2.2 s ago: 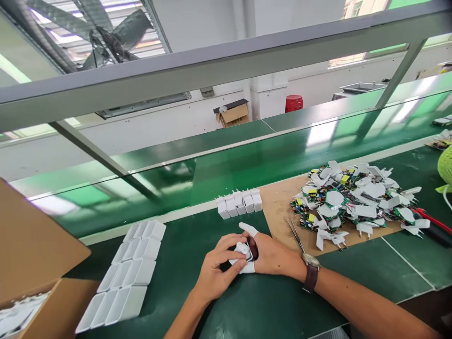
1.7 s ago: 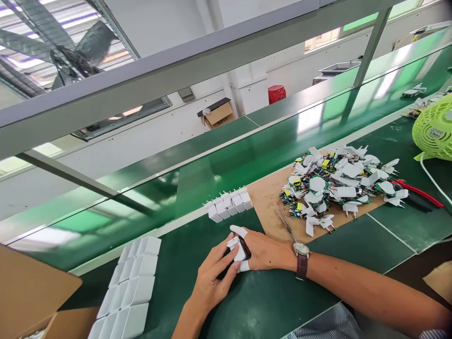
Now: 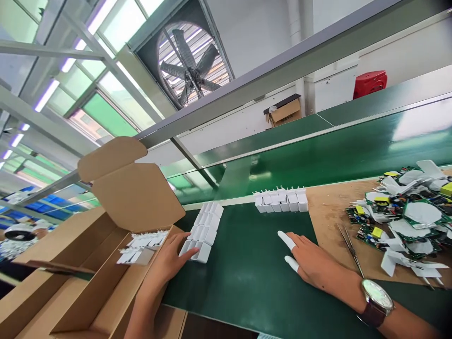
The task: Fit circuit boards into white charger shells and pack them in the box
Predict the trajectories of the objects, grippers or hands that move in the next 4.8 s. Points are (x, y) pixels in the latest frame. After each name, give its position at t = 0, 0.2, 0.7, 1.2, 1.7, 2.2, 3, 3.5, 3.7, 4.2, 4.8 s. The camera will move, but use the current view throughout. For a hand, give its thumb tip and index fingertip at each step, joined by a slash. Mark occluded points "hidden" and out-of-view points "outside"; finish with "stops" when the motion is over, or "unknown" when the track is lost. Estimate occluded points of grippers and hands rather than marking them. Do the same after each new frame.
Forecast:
row of empty white shells: (196, 251) (198, 251) (227, 221) (227, 208) stops
row of empty white shells: (202, 235) (202, 235) (202, 235) (208, 231) (223, 237) (226, 218) (218, 221) stops
circuit board with white plug: hidden hidden hidden hidden hidden hidden hidden hidden (413, 191) (304, 233) (292, 250)
left hand: (197, 245)/(191, 235) (202, 252)/(189, 238) (230, 227)/(221, 212) (221, 217)/(202, 206) (224, 240)/(211, 226) (232, 221)/(220, 211) (274, 237)/(277, 236) (273, 248)/(274, 243) (273, 249)/(275, 243) (273, 246)/(274, 231) (268, 243)/(269, 221)
right hand: (291, 254)/(278, 242) (288, 254)/(275, 236) (291, 253)/(278, 240) (296, 255)/(282, 246) (291, 253)/(277, 241) (295, 254)/(287, 251) (308, 239)/(302, 231) (403, 215)/(386, 211) (402, 191)/(391, 186) (300, 246)/(298, 222) (304, 255)/(285, 233)

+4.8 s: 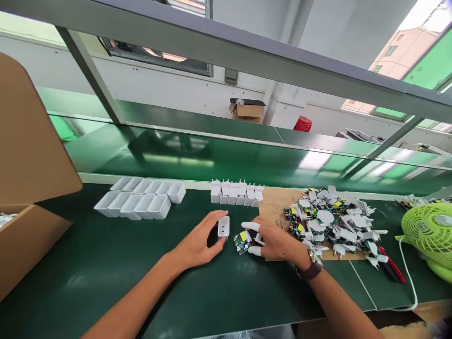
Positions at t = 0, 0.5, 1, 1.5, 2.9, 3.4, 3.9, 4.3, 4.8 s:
circuit board with white plug: (244, 242) (242, 221) stops
left hand: (221, 236)/(228, 212) (225, 236)/(223, 207) (227, 232)/(229, 209) (228, 233)/(231, 209) stops
right hand: (252, 246)/(240, 226) (250, 231)/(249, 208) (251, 233)/(248, 214) (252, 234)/(245, 216) (255, 232)/(246, 214) (253, 232)/(246, 213) (253, 233)/(247, 211) (254, 233)/(248, 212) (257, 235)/(248, 214)

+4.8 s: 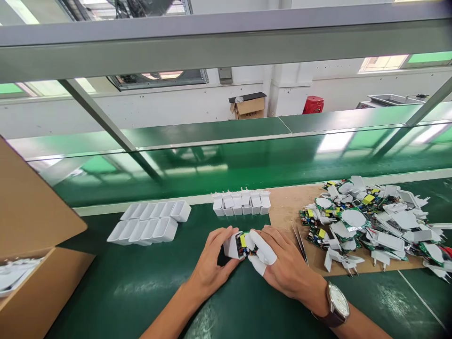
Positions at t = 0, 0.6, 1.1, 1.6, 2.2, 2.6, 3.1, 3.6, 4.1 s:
white charger shell: (232, 246) (233, 246) (233, 245) (234, 245) (236, 247) (242, 249) (234, 252) (238, 248) (239, 250)
circuit board with white plug: (245, 243) (245, 243) (246, 242) (247, 242) (246, 244) (238, 249) (228, 244) (233, 243) (231, 248)
left hand: (237, 254)/(232, 229) (238, 254)/(233, 228) (239, 254)/(233, 228) (240, 254)/(234, 228) (241, 255)/(237, 229) (236, 259)/(238, 228) (230, 260)/(223, 220) (233, 265)/(219, 218) (237, 262)/(220, 218)
right hand: (263, 256)/(248, 233) (261, 254)/(248, 231) (260, 253)/(248, 230) (261, 254)/(249, 230) (261, 258)/(245, 236) (256, 253)/(247, 238) (246, 255)/(233, 245) (248, 254)/(233, 249) (250, 256)/(234, 249)

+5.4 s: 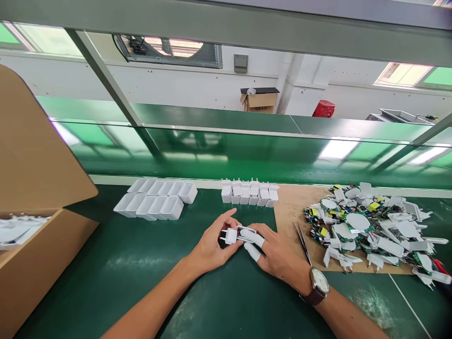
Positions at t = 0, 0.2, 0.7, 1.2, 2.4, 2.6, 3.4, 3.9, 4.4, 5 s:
white charger shell: (244, 235) (246, 236) (245, 236) (244, 241) (248, 242) (248, 241) (212, 205) hidden hidden hidden
circuit board with white plug: (235, 235) (236, 236) (243, 216) hidden hidden hidden hidden hidden hidden hidden
white assembled charger: (227, 194) (227, 194) (227, 194) (227, 194) (227, 194) (227, 194) (227, 194) (227, 194) (224, 204) (226, 217)
white assembled charger: (236, 195) (236, 195) (236, 195) (236, 195) (236, 195) (236, 195) (236, 195) (236, 195) (236, 195) (230, 241)
left hand: (239, 240)/(236, 212) (239, 240)/(236, 212) (246, 254)/(234, 209) (247, 247)/(245, 223) (253, 256)/(251, 245) (251, 253)/(256, 244) (219, 213)/(212, 206) (232, 204)/(233, 171) (219, 220)/(235, 195) (224, 222)/(235, 208)
right hand: (250, 245)/(240, 234) (249, 245)/(243, 232) (250, 234)/(243, 227) (249, 231)/(239, 241) (244, 261)/(245, 218) (243, 259)/(245, 218) (248, 260)/(246, 222) (251, 260)/(245, 224) (252, 258)/(243, 229) (241, 259)/(238, 224)

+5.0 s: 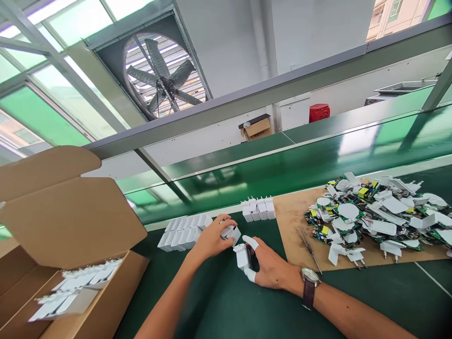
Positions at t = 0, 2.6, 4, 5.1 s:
bunch of white assembled chargers: (255, 211) (255, 211) (252, 218) (47, 331)
left hand: (230, 238)/(237, 224) (86, 287)/(56, 286) (259, 223)/(237, 193) (46, 321)/(25, 321)

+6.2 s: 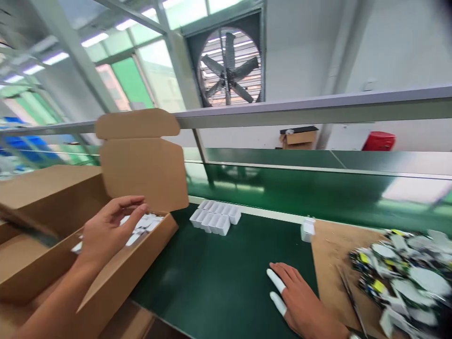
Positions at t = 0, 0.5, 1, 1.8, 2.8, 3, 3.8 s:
white charger shell: hidden (242, 218) (249, 215) (273, 262) stops
left hand: (149, 204)/(144, 198) (297, 239)/(304, 220) (247, 218)/(239, 222) (275, 276)/(277, 256) stops
right hand: (280, 292)/(267, 274) (283, 297)/(278, 281) (282, 293)/(284, 291) (412, 272)/(393, 261) outside/(427, 258) outside/(434, 295) (433, 270)/(428, 237)

